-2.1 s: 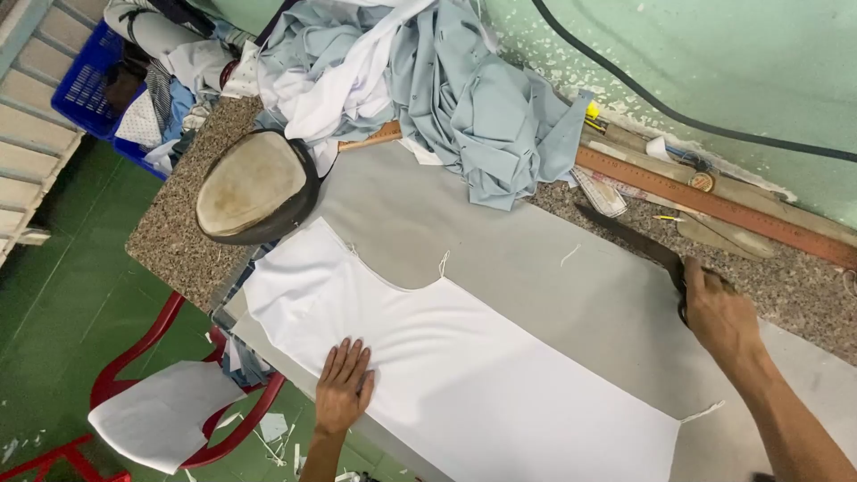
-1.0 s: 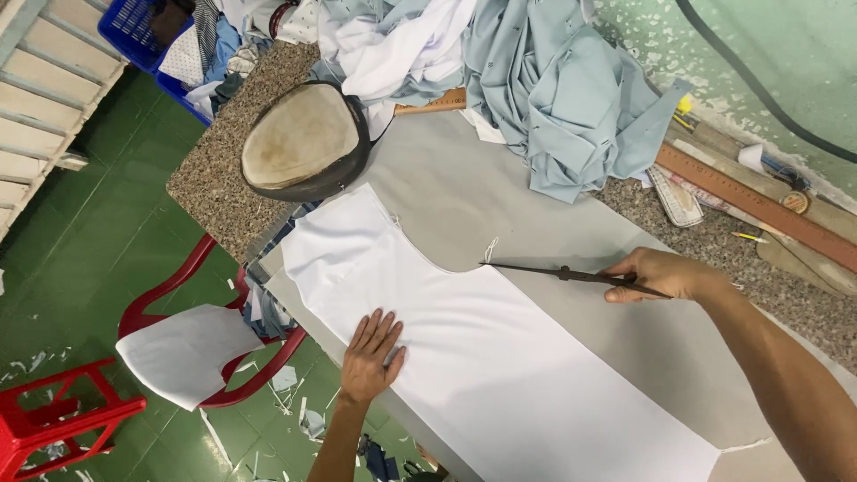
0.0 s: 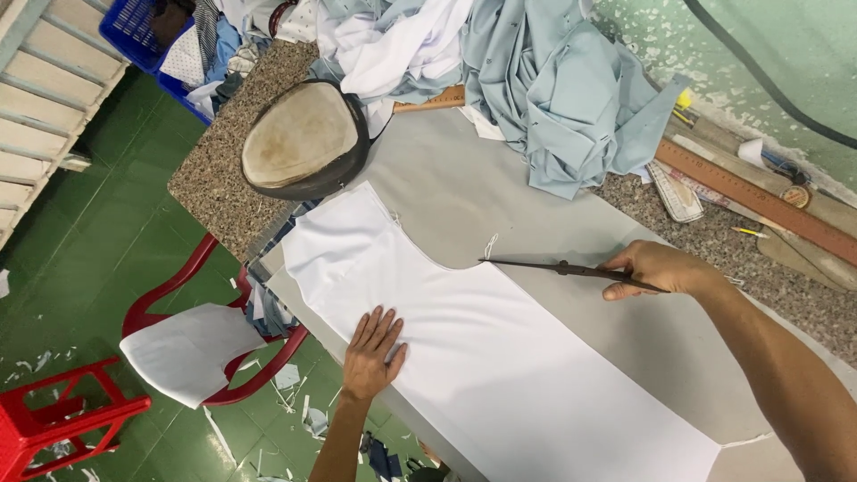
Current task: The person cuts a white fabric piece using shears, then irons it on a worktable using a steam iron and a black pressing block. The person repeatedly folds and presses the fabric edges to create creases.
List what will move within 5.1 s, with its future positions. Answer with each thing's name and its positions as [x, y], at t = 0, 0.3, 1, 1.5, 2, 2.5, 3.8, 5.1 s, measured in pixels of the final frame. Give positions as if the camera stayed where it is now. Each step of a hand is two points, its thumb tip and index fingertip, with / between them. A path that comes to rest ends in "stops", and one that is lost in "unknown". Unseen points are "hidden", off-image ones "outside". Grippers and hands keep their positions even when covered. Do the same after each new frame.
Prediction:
large black shears: [576, 269] [575, 269] [720, 371] outside outside outside [681, 285] [681, 285]
white fabric shirt panel: [489, 352] [489, 352] [489, 352] [489, 352] [489, 352] [489, 352] [489, 352] [477, 370]
left hand: [405, 342]/[402, 321] [404, 342]/[402, 321] [402, 340]/[400, 319] [397, 330]/[398, 310] [394, 332]/[390, 310] [394, 334]/[389, 311] [399, 340]/[389, 311] [365, 255]/[368, 252]
right hand: [604, 300]/[596, 286] [605, 300]/[596, 285] [709, 407]/[692, 383] outside outside outside [671, 355]/[666, 345] outside

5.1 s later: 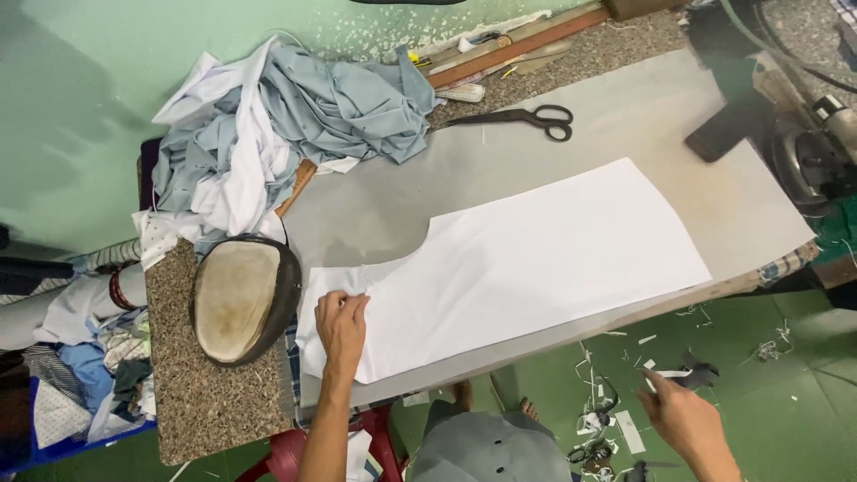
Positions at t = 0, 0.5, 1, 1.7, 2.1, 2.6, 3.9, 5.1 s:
white fabric shirt panel: [502, 272] [481, 289] [330, 415] [511, 211] [513, 209] [497, 206] [487, 179] [487, 179]
steam iron: [810, 158] [810, 158] [810, 158] [810, 158] [810, 158] [810, 158] [810, 158] [651, 249]
left hand: [366, 300]/[366, 296] outside [134, 414]/[103, 394] [474, 224]/[455, 205] [467, 346]/[442, 328] [450, 285]/[428, 265] [521, 275]/[490, 256] [555, 247]/[523, 228]
right hand: [641, 395]/[645, 374] [504, 345]/[507, 350] [483, 439]/[491, 438] [633, 269]/[629, 271] [685, 269]/[683, 267] [603, 248]/[603, 219] [834, 190]/outside [644, 238]/[632, 216]

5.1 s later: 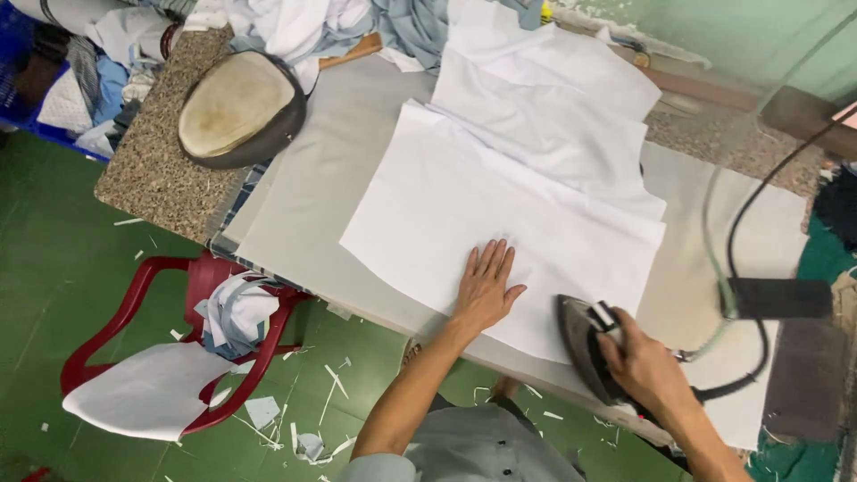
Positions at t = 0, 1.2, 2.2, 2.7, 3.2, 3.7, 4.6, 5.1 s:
steam iron: [603, 352] [377, 258] [449, 303] [542, 330] [544, 339] [521, 333] [459, 311] [426, 283]
black pressing block: [777, 299] [777, 299] [777, 299] [783, 297] [716, 341] [657, 372] [568, 363] [504, 335]
left hand: [524, 286]/[512, 248] [273, 226]/[253, 211] [650, 400]/[655, 379] [730, 324]/[717, 285] [684, 354]/[662, 328] [642, 376]/[634, 363] [579, 379]/[571, 358] [542, 332]/[532, 317]
right hand: [602, 339]/[611, 312] [348, 258]/[372, 244] [424, 322]/[436, 308] [510, 350]/[523, 339] [514, 349]/[518, 325] [485, 340]/[505, 328] [426, 311]/[450, 296] [383, 291]/[405, 274]

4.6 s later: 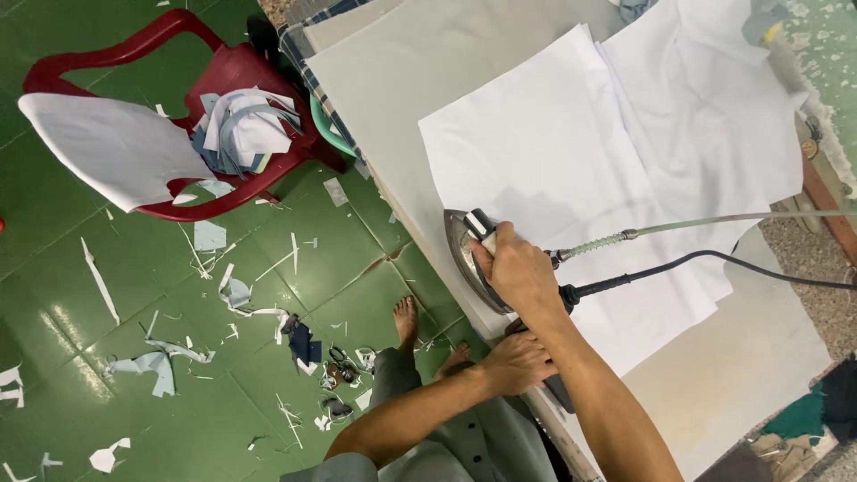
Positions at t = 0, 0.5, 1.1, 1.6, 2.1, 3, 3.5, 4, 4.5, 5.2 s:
steam iron: [498, 264] [481, 220] [444, 151] [430, 117] [431, 79] [491, 111] [529, 159] [595, 319] [617, 339] [483, 239]
black pressing block: [546, 368] [514, 310] [479, 218] [460, 200] [448, 179] [420, 134] [468, 106] [513, 119] [500, 175] [420, 114]
left hand: [546, 386]/[554, 366] [551, 330]/[554, 311] [495, 245]/[477, 237] [487, 228]/[478, 200] [471, 206]/[483, 175] [413, 169]/[432, 141] [459, 138]/[476, 110] [501, 146]/[522, 114] [490, 200]/[510, 175] [423, 143]/[434, 113]
right hand: [472, 245]/[501, 245] [443, 198]/[470, 196] [399, 136]/[423, 125] [379, 101]/[401, 88] [377, 56]/[404, 48] [464, 55]/[495, 67] [533, 94]/[550, 123] [634, 288]/[633, 314] [650, 311]/[657, 333] [447, 220]/[469, 211]

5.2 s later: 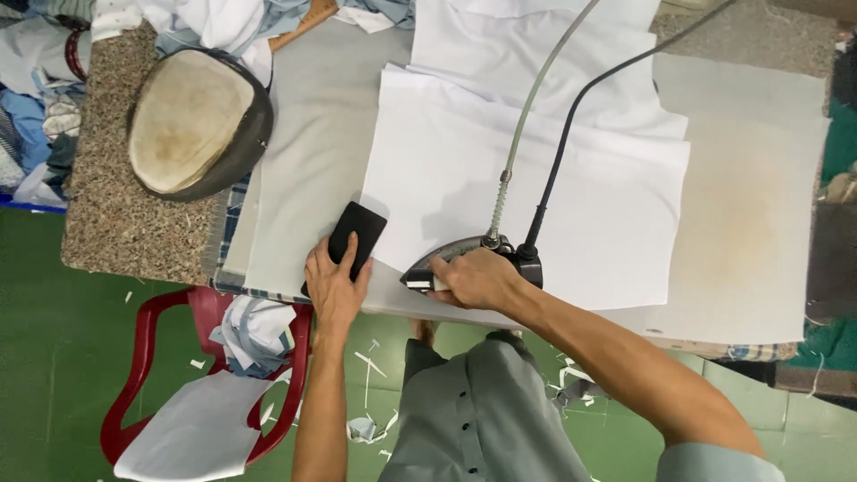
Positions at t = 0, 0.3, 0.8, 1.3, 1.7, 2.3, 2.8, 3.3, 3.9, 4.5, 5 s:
white fabric shirt panel: [529, 134] [529, 134] [529, 134] [529, 134] [529, 134] [529, 134] [520, 175] [513, 168] [519, 143] stops
steam iron: [475, 272] [574, 292] [704, 299] [756, 264] [762, 261] [768, 252] [768, 252] [768, 252] [768, 252] [735, 264] [456, 299]
black pressing block: [347, 246] [421, 253] [599, 284] [556, 271] [305, 222] [288, 202] stops
left hand: [370, 258]/[356, 234] [429, 275]/[439, 242] [581, 310]/[605, 281] [537, 291]/[563, 263] [311, 246]/[293, 215] [430, 222]/[405, 192] [417, 312]/[399, 280] [420, 295]/[400, 263] [591, 307]/[581, 265] [494, 327]/[474, 289] [323, 231]/[287, 206]
right hand: [437, 299]/[445, 273] [546, 314]/[561, 292] [721, 267]/[738, 283] [770, 278]/[819, 258] [790, 291]/[830, 269] [593, 263]/[624, 231] [585, 351]/[605, 315] [602, 324]/[621, 293] [798, 294]/[835, 271] [745, 243]/[764, 238] [427, 311]/[431, 280]

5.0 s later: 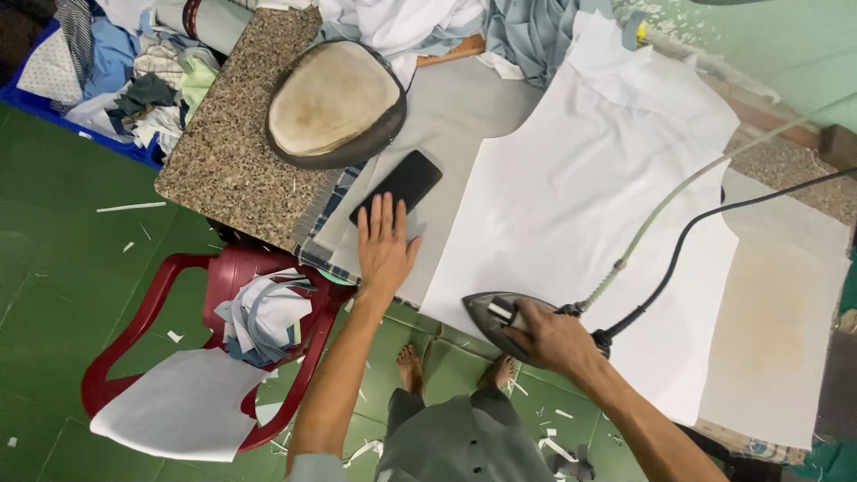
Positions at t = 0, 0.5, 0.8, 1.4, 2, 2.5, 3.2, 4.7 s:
steam iron: [533, 329] [475, 261] [474, 256] [472, 258] [469, 237] [464, 214] [473, 213] [562, 274]
black pressing block: [399, 190] [374, 202] [340, 244] [469, 350] [471, 295] [457, 289] [454, 301] [411, 209]
left hand: [421, 233]/[402, 201] [386, 225]/[374, 198] [359, 265]/[338, 241] [475, 374]/[471, 339] [469, 313]/[484, 286] [461, 313]/[468, 283] [465, 323]/[465, 293] [425, 219]/[414, 191]
right hand: [508, 334]/[516, 306] [445, 263]/[461, 240] [446, 260]/[459, 243] [431, 269]/[451, 246] [430, 241]/[454, 223] [423, 222]/[448, 204] [439, 198]/[464, 191] [543, 261]/[554, 248]

